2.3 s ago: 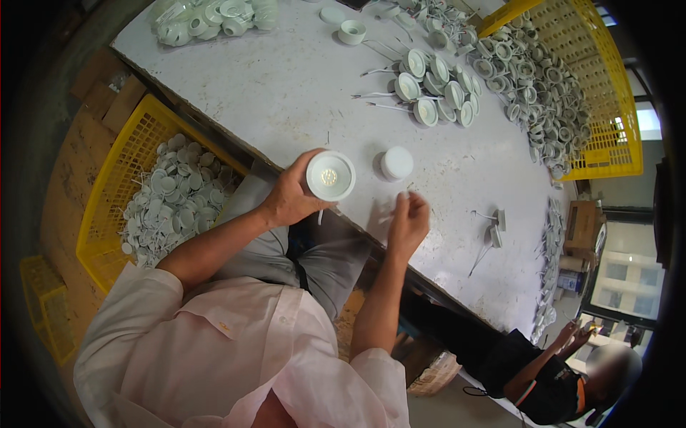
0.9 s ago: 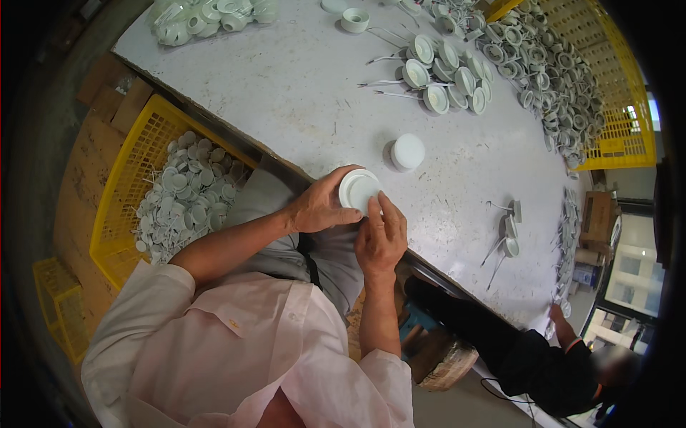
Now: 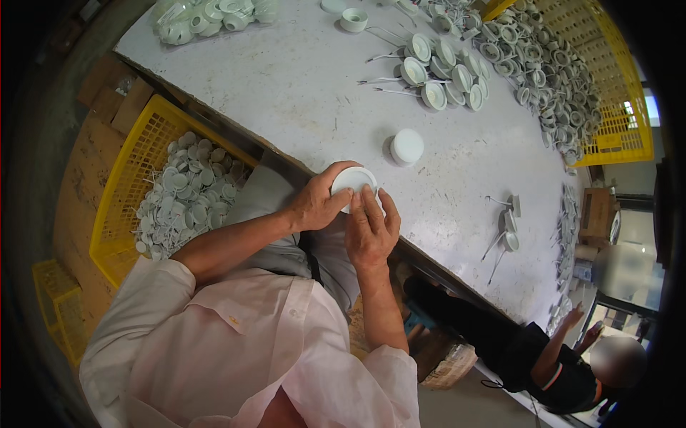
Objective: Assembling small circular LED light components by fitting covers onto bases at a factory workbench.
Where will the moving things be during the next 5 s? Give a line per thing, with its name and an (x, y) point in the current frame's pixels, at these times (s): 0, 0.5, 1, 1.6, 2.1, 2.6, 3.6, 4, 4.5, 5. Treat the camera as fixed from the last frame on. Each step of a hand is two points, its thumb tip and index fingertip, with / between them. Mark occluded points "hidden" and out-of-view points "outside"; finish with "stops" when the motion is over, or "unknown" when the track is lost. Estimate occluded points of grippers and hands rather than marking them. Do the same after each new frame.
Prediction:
white round LED base with wire: (354, 189) (359, 188) (196, 162) hidden hidden hidden hidden hidden hidden hidden
white round cover disc: (354, 189) (359, 188) (195, 162) hidden hidden hidden hidden hidden hidden hidden
white round LED base with wire: (511, 242) (511, 242) (511, 242) (504, 243) (384, 194) (351, 178) (348, 180) (360, 182) (357, 186) (349, 189)
white round cover disc: (407, 146) (407, 146) (407, 146) (407, 146) (407, 146) (407, 146) (416, 171) (377, 188) (358, 187) (350, 190)
left hand: (350, 191)/(357, 167) (356, 203)/(362, 165) (196, 169)/(191, 147) (197, 193)/(195, 185) (385, 228)/(391, 168) (359, 207)/(356, 156) (352, 209)/(352, 161) (359, 213)/(365, 162) (357, 193)/(360, 167) (348, 193)/(356, 169)
right hand: (356, 212)/(357, 195) (379, 222)/(389, 202) (500, 261)/(505, 264) (480, 261)/(481, 259) (383, 219)/(383, 213) (421, 174)/(426, 172) (426, 180)/(420, 178) (387, 190)/(383, 184) (366, 189)/(372, 182) (359, 190)/(364, 187)

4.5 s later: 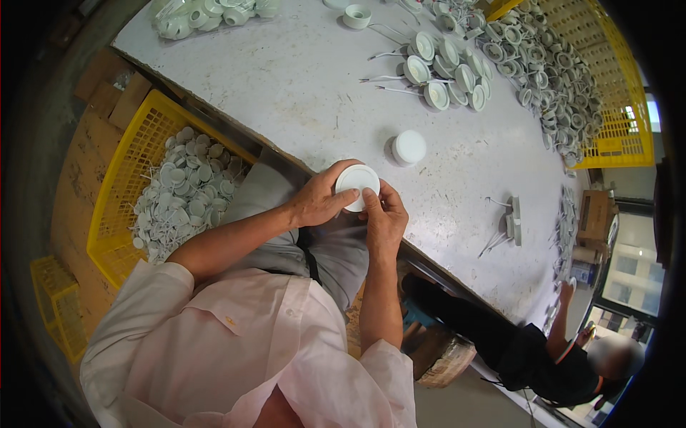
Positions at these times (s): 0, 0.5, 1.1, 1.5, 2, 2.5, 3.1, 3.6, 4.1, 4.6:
white round LED base with wire: (357, 187) (349, 190) (211, 150) (162, 197) hidden hidden hidden hidden hidden hidden
white round cover disc: (357, 187) (349, 190) (207, 151) (161, 197) hidden hidden hidden hidden hidden hidden
white round LED base with wire: (517, 235) (517, 235) (517, 235) (516, 235) (526, 249) (408, 186) (351, 166) (329, 176) (343, 180) (353, 181)
white round cover disc: (409, 146) (409, 146) (409, 146) (409, 146) (409, 146) (409, 146) (409, 146) (412, 147) (421, 170) (372, 189)
left hand: (356, 193)/(360, 166) (347, 193)/(355, 169) (210, 153)/(208, 137) (160, 200)/(157, 191) (183, 190)/(181, 181) (390, 223)/(395, 165) (357, 195)/(356, 143) (343, 205)/(340, 160) (348, 210)/(350, 164) (357, 215)/(360, 162)
right hand: (366, 189)/(371, 181) (358, 190)/(363, 187) (491, 234)/(497, 238) (499, 241)/(499, 247) (505, 251)/(503, 255) (397, 222)/(401, 224) (348, 214)/(343, 212) (422, 152)/(424, 155) (429, 180)/(427, 179) (385, 190)/(386, 187)

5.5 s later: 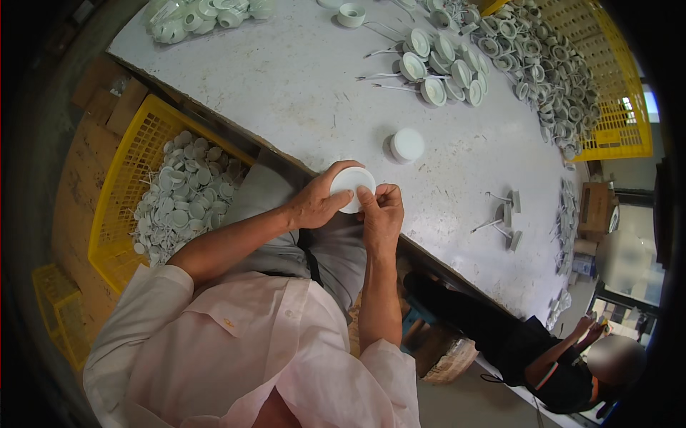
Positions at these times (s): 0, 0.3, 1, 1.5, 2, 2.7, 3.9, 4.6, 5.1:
white round LED base with wire: (352, 189) (331, 190) (162, 198) hidden hidden hidden hidden hidden hidden
white round cover disc: (352, 189) (331, 190) (162, 198) hidden hidden hidden hidden hidden hidden
white round LED base with wire: (506, 215) (506, 215) (507, 216) (431, 185) (339, 175) (345, 190) (357, 187) (352, 190) (177, 166)
white round cover disc: (407, 143) (407, 143) (407, 143) (407, 143) (407, 143) (426, 166) (357, 187) (350, 190) (174, 166)
left hand: (348, 196)/(359, 168) (328, 189)/(338, 167) (158, 193)/(158, 189) (344, 217)/(352, 165) (346, 208)/(343, 153) (349, 220)/(349, 169) (357, 191)/(362, 164) (343, 188)/(353, 164) (173, 160)/(172, 156)
right hand: (360, 187)/(372, 192) (376, 189)/(380, 192) (494, 228)/(490, 233) (409, 215)/(409, 217) (410, 174)/(415, 173) (432, 173)/(427, 173) (359, 214)/(362, 195) (356, 216)/(353, 202) (502, 248)/(503, 258)

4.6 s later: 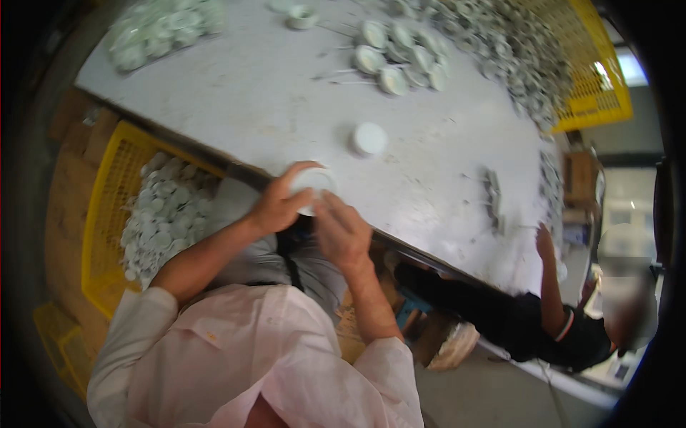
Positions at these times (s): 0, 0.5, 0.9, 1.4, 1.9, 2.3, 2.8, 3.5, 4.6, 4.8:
white round LED base with wire: (312, 190) (148, 191) (144, 227) hidden hidden hidden hidden hidden hidden hidden
white round cover disc: (312, 190) (147, 191) (144, 227) hidden hidden hidden hidden hidden hidden hidden
white round LED base with wire: (498, 225) (498, 225) (501, 222) (430, 187) (304, 179) (294, 185) (307, 186) (317, 183) (316, 195) (314, 191)
white round cover disc: (370, 138) (370, 138) (370, 138) (370, 138) (370, 138) (369, 137) (389, 160) (329, 185) (314, 192) (311, 190)
left hand: (307, 189)/(314, 164) (145, 186)/(144, 181) (143, 231)/(138, 225) (289, 229)/(295, 191) (328, 207)/(319, 153) (319, 211)/(309, 160) (322, 210)/(316, 162) (328, 209)/(330, 158) (310, 192)/(318, 171) (309, 188)/(317, 171)
right hand: (324, 215)/(317, 203) (484, 225)/(487, 235) (486, 235)/(485, 240) (405, 217)/(406, 220) (358, 191)/(364, 186) (381, 138)/(387, 139) (399, 165)/(393, 166) (344, 206)/(342, 186) (324, 215)/(320, 198) (323, 215)/(317, 198)

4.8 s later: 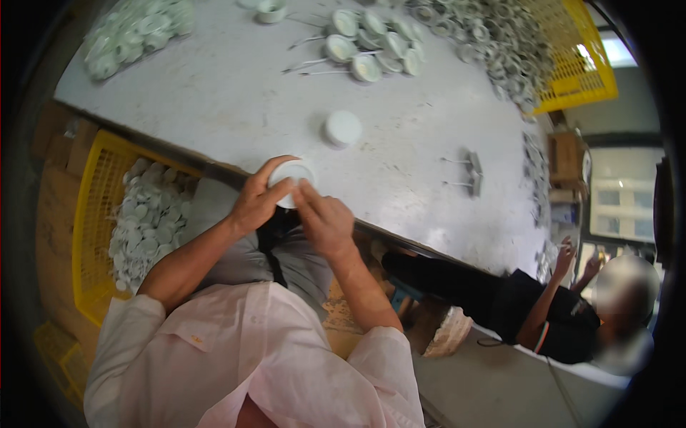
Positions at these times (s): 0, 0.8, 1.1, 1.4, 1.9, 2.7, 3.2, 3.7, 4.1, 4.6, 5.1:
white round LED base with wire: (292, 183) (300, 183) (300, 183) (303, 181) (311, 187) (197, 178) (140, 216) hidden hidden hidden hidden
white round cover disc: (292, 183) (297, 182) (298, 183) (300, 182) (307, 188) (197, 178) (140, 216) hidden hidden hidden hidden
white round LED base with wire: hidden (470, 203) (470, 203) (470, 203) (470, 203) (470, 203) (471, 204) (413, 185) (271, 191) (244, 199) (262, 203)
white round cover disc: (343, 126) (343, 126) (343, 126) (343, 126) (343, 126) (343, 126) (343, 126) (343, 126) (343, 126) (351, 128) (365, 146)
left hand: (290, 181)/(298, 163) (298, 169)/(307, 161) (300, 169)/(307, 162) (295, 170)/(313, 166) (306, 195)/(321, 172) (202, 183)/(204, 151) (138, 208)/(135, 209) (172, 206)/(171, 195) (294, 218)/(281, 156) (271, 220)/(255, 169) (281, 224)/(272, 177)
right hand: (306, 208)/(299, 191) (311, 205)/(303, 189) (304, 207)/(301, 189) (310, 204)/(309, 185) (326, 187)/(331, 177) (436, 201)/(439, 203) (463, 219)/(462, 225) (399, 207)/(396, 210) (286, 213)/(288, 214) (365, 128)/(374, 134) (379, 148)/(371, 154)

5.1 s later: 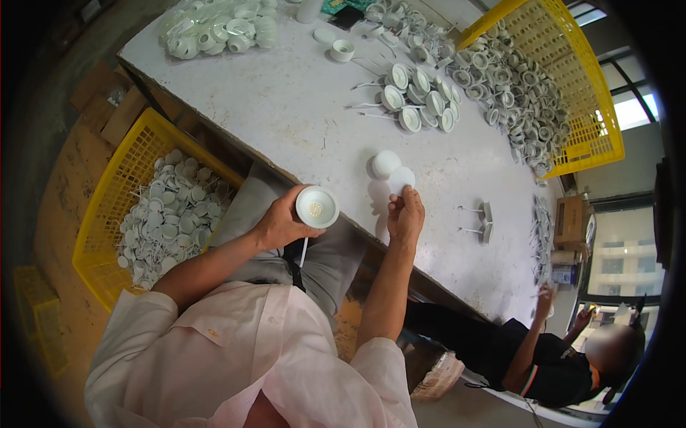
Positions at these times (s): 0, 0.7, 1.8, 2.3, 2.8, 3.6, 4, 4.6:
white round LED base with wire: (317, 207) (342, 218) (358, 206) (167, 168) (149, 225) hidden hidden hidden
white round cover disc: (402, 181) (342, 216) (352, 209) (164, 170) (147, 225) hidden hidden hidden
white round LED base with wire: hidden (491, 247) (491, 247) (491, 247) (496, 254) (329, 182) (313, 192) (317, 204)
white round cover disc: (386, 163) (386, 163) (386, 163) (386, 163) (386, 163) (386, 163) (389, 168) (403, 179)
left hand: (320, 233)/(319, 192) (344, 227)/(347, 196) (346, 217)/(349, 190) (161, 170)/(161, 163) (151, 220)/(144, 217) (334, 214)/(328, 169) (319, 221)/(312, 181) (322, 232)/(318, 193)
right hand: (410, 187)/(402, 191) (346, 241)/(347, 219) (372, 237)/(376, 218) (477, 247)/(477, 257) (478, 260)/(474, 263) (344, 220)/(350, 215) (400, 171)/(402, 177) (411, 183)/(410, 185)

